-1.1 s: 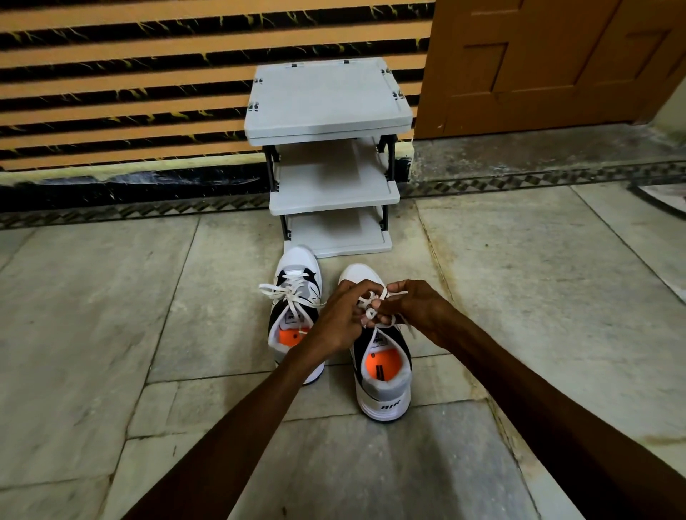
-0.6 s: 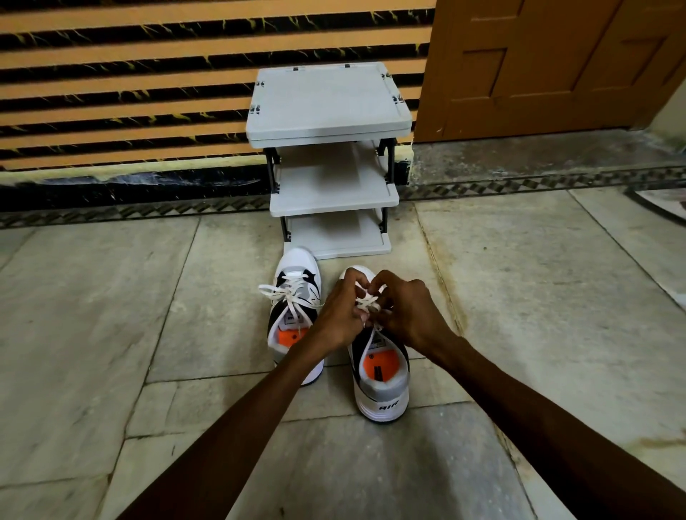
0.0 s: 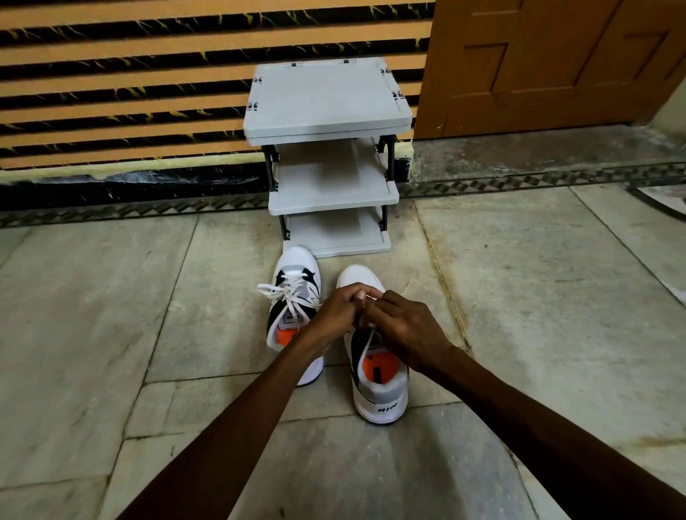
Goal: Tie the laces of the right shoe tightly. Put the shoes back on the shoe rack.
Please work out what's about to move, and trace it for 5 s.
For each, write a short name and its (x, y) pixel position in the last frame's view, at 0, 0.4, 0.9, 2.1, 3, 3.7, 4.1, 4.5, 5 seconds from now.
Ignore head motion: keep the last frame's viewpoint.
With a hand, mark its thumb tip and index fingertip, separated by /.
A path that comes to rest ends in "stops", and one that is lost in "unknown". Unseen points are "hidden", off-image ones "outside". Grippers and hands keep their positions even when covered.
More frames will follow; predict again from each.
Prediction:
white and black sneaker: (294, 309) (294, 309) (294, 309) (294, 309) (294, 309) (294, 309) (292, 312) (294, 319) (295, 328)
white and black sneaker: (375, 346) (375, 347) (374, 345) (377, 341) (378, 338) (368, 334) (357, 324) (350, 319) (351, 323)
left hand: (365, 295)/(380, 299) (365, 304)/(375, 299) (351, 300)/(341, 308) (354, 281)/(363, 295) (355, 305)/(355, 304) (338, 322)/(333, 310) (310, 346)/(290, 323) (319, 361)/(313, 328) (309, 354)/(314, 326)
right hand: (378, 318)/(363, 305) (380, 322)/(364, 307) (385, 326)/(384, 315) (386, 282)/(384, 309) (395, 294)/(396, 322) (352, 379)/(366, 347) (344, 368)/(343, 328) (353, 384)/(360, 339) (357, 361)/(350, 325)

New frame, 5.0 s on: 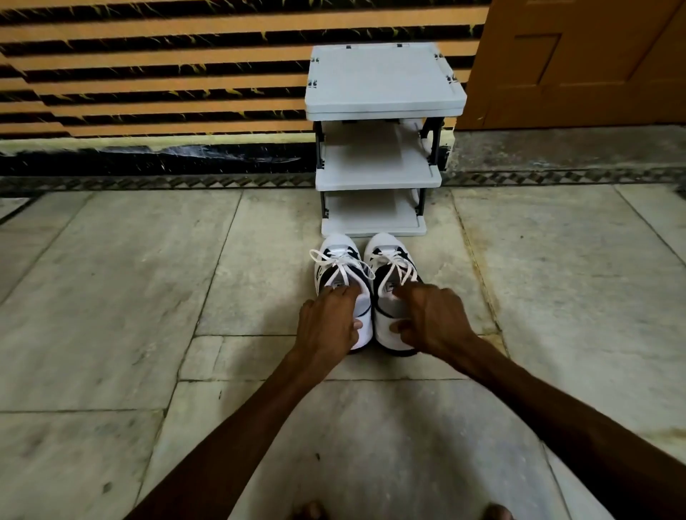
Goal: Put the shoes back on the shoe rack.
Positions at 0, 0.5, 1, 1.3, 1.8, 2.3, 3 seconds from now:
white and black sneaker: (343, 289) (347, 235) (356, 94) (357, 28) (357, 34) (357, 45) (356, 45)
white and black sneaker: (393, 292) (417, 235) (463, 101) (446, 28) (417, 31) (408, 43) (406, 39)
left hand: (353, 316)/(359, 291) (361, 246)/(362, 215) (363, 135)/(370, 80) (372, 59)/(376, 19) (365, 48)/(366, 20) (360, 40)/(366, 16) (367, 46)/(368, 6)
right hand: (397, 325)/(391, 294) (413, 270)/(408, 224) (456, 190)/(452, 98) (435, 90)/(436, 14) (410, 68)/(417, 20) (399, 56)/(410, 12) (398, 52)/outside

